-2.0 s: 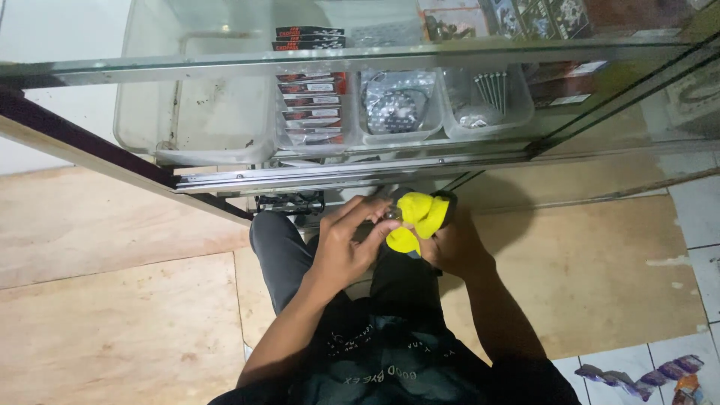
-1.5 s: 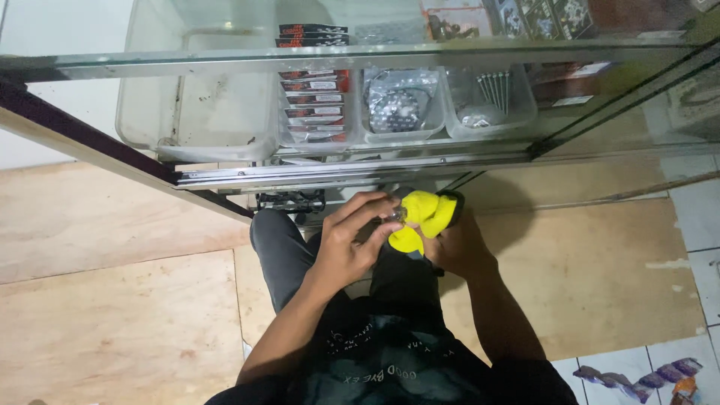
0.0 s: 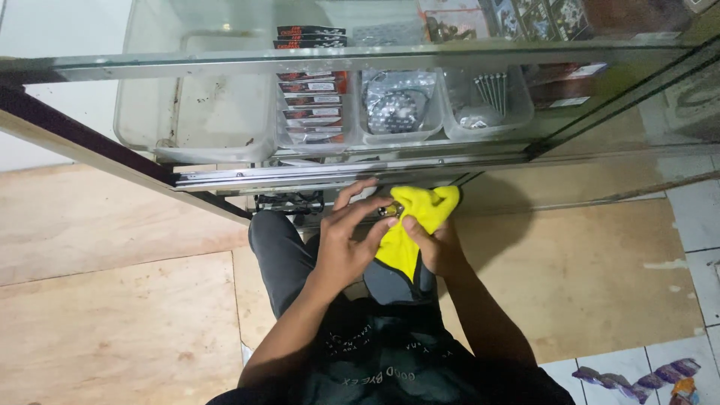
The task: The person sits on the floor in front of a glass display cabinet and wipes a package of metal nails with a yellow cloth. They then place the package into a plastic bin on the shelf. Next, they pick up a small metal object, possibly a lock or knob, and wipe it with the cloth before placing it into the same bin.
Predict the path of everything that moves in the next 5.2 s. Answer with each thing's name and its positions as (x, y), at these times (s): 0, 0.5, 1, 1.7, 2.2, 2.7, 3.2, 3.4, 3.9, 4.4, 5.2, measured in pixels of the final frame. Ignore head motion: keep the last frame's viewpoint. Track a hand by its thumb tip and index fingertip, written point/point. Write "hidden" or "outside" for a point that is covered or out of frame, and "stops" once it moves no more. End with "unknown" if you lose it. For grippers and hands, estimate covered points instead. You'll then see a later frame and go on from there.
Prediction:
yellow and gray cloth: (413, 234) (422, 233) (419, 229) (412, 259) (422, 247) (427, 243) (423, 251) (424, 253) (439, 237) (430, 226) (422, 218)
small light bulb with metal base: (390, 210) (381, 203) (389, 219) (396, 203) (397, 208) (390, 208) (394, 211) (394, 211) (396, 211) (389, 199) (383, 192)
left hand: (393, 218)/(391, 202) (362, 208)/(377, 226) (390, 219)/(387, 220) (386, 214)/(390, 223) (375, 217)/(393, 246) (368, 215)/(391, 238) (372, 222)/(389, 240) (371, 223)/(390, 236) (380, 226)/(393, 235) (380, 214)/(389, 218) (380, 209)/(389, 214)
right hand: (401, 223)/(408, 198) (401, 235)/(415, 214) (405, 232)/(415, 208) (406, 259)/(413, 230) (402, 265)/(402, 251) (406, 278)/(420, 229) (406, 285)/(425, 226) (405, 285)/(424, 229) (412, 284)/(442, 220) (415, 249)/(446, 210) (402, 226)/(409, 218)

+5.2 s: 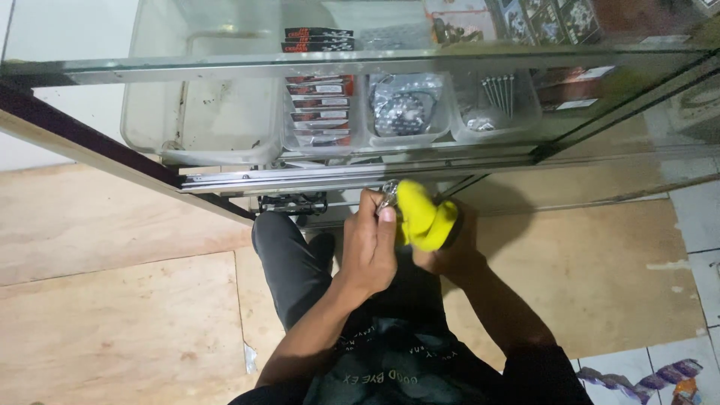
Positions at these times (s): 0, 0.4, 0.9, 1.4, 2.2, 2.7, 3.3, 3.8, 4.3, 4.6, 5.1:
yellow and gray cloth: (425, 219) (416, 226) (423, 228) (429, 227) (412, 255) (432, 232) (425, 242) (414, 252) (430, 236) (436, 224) (422, 248)
small light bulb with metal base: (388, 194) (385, 195) (391, 199) (393, 203) (395, 194) (396, 223) (400, 209) (390, 211) (396, 212) (399, 215) (402, 210)
left hand: (386, 210)/(394, 215) (368, 204)/(392, 227) (375, 207)/(394, 228) (378, 209)/(387, 184) (390, 210)/(391, 190) (390, 235)/(402, 214) (389, 223)/(395, 206) (362, 225)/(395, 230) (376, 227)/(398, 240) (378, 225)/(399, 237) (374, 222)/(395, 255)
right hand: (405, 227)/(413, 220) (407, 238)/(406, 211) (415, 234)/(411, 226) (429, 225)/(431, 196) (408, 240)/(407, 218) (431, 245)/(422, 235) (410, 245)/(407, 224) (408, 255)/(410, 232) (418, 280)/(422, 233) (418, 268)/(420, 230) (408, 249)/(423, 220)

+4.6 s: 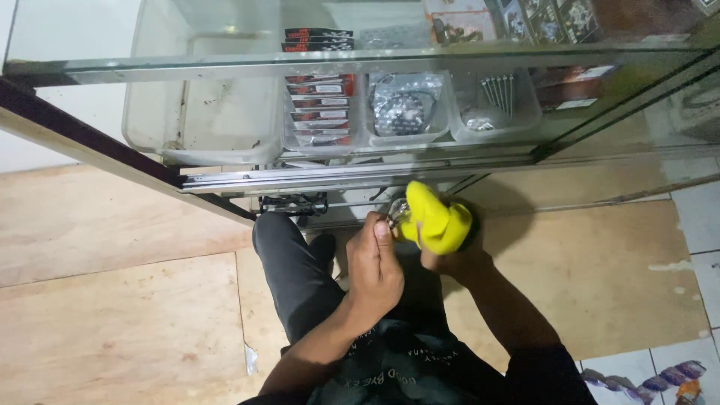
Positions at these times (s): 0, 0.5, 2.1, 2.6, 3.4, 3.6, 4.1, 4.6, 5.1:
yellow and gray cloth: (435, 222) (421, 246) (442, 240) (436, 257) (443, 276) (439, 264) (446, 262) (426, 245) (438, 248)
small light bulb with metal base: (397, 213) (401, 208) (398, 247) (401, 243) (404, 236) (405, 235) (409, 234) (410, 214) (401, 219)
left hand: (377, 222)/(398, 234) (373, 219)/(394, 252) (390, 236)/(380, 258) (389, 224)/(379, 263) (379, 224)/(401, 250) (377, 224)/(398, 250) (379, 223)/(391, 255) (381, 221)/(396, 250) (378, 222)/(397, 245)
right hand: (418, 266)/(419, 227) (407, 247)/(423, 218) (435, 212)/(440, 216) (414, 268)/(411, 258) (440, 276)/(427, 258) (432, 258)/(421, 251) (444, 276)/(440, 247) (414, 253)/(411, 246) (419, 254)/(416, 238)

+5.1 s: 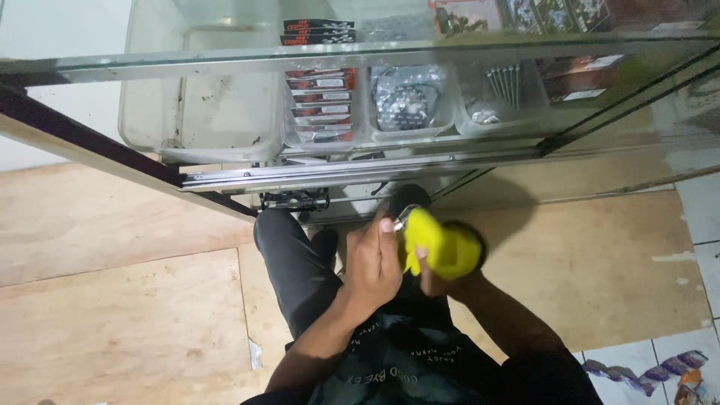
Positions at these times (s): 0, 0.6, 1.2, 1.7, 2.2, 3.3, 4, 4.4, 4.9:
yellow and gray cloth: (441, 245) (441, 271) (438, 236) (450, 275) (430, 259) (425, 257) (425, 259) (428, 257) (453, 219)
small light bulb with metal base: (405, 217) (408, 234) (404, 226) (411, 228) (407, 229) (403, 227) (405, 221) (406, 221) (394, 209)
left hand: (382, 220)/(401, 243) (383, 224)/(402, 242) (394, 223)/(398, 242) (406, 237)/(406, 222) (406, 227)/(408, 220) (408, 228)/(413, 230) (409, 221)/(406, 222) (393, 219)/(410, 229) (378, 208)/(399, 237)
right hand: (421, 252)/(419, 235) (450, 228)/(437, 262) (426, 242)/(420, 229) (444, 225)/(446, 251) (432, 224)/(425, 219) (434, 235)/(415, 233) (432, 225)/(429, 216) (424, 227)/(422, 218) (440, 220)/(454, 208)

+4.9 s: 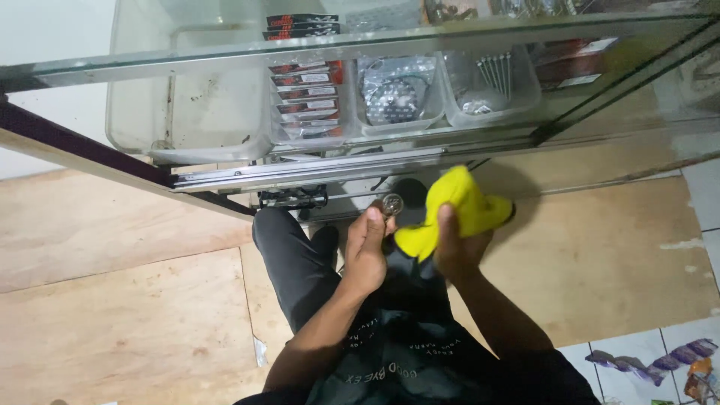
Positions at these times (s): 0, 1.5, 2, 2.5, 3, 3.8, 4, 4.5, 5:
yellow and gray cloth: (452, 213) (431, 228) (437, 230) (445, 224) (454, 207) (439, 209) (434, 219) (441, 208) (428, 216)
left hand: (374, 204)/(397, 233) (387, 218)/(398, 228) (387, 217)/(394, 218) (394, 218)/(385, 200) (389, 216)/(386, 205) (391, 212)/(387, 211) (391, 212)/(385, 209) (387, 209)/(380, 181) (404, 222)/(394, 190)
right hand: (439, 214)/(454, 201) (420, 237)/(436, 230) (429, 229)/(428, 220) (434, 223)/(433, 211) (440, 214)/(438, 207) (429, 214)/(435, 195) (422, 219)/(435, 197) (427, 206)/(434, 190) (409, 220)/(405, 205)

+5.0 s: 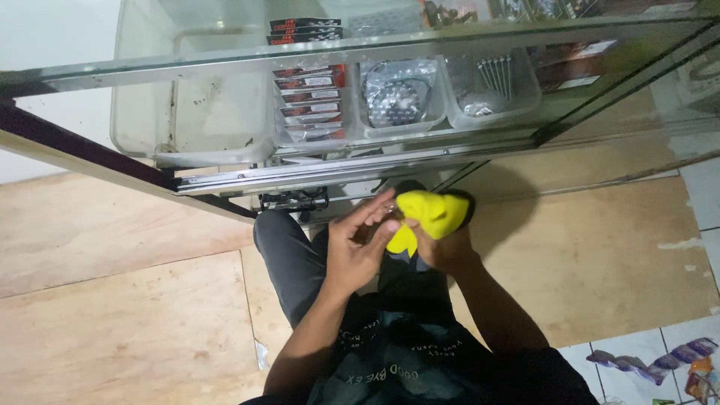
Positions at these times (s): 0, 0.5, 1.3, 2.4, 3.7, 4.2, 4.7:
yellow and gray cloth: (428, 218) (427, 220) (429, 219) (418, 234) (428, 224) (429, 266) (447, 234)
small light bulb with metal base: (390, 209) (402, 202) (400, 209) (390, 205) (403, 216) (411, 215) (414, 221)
left hand: (403, 224)/(393, 192) (388, 215)/(409, 206) (398, 209)/(395, 215) (387, 221)/(385, 196) (394, 222)/(402, 225) (398, 222)/(396, 220) (406, 233)/(408, 232)
right hand: (409, 222)/(405, 207) (411, 210)/(419, 207) (400, 219)/(426, 202) (406, 246)/(422, 239) (406, 228)/(416, 208) (434, 218)/(423, 250) (412, 223)/(437, 205)

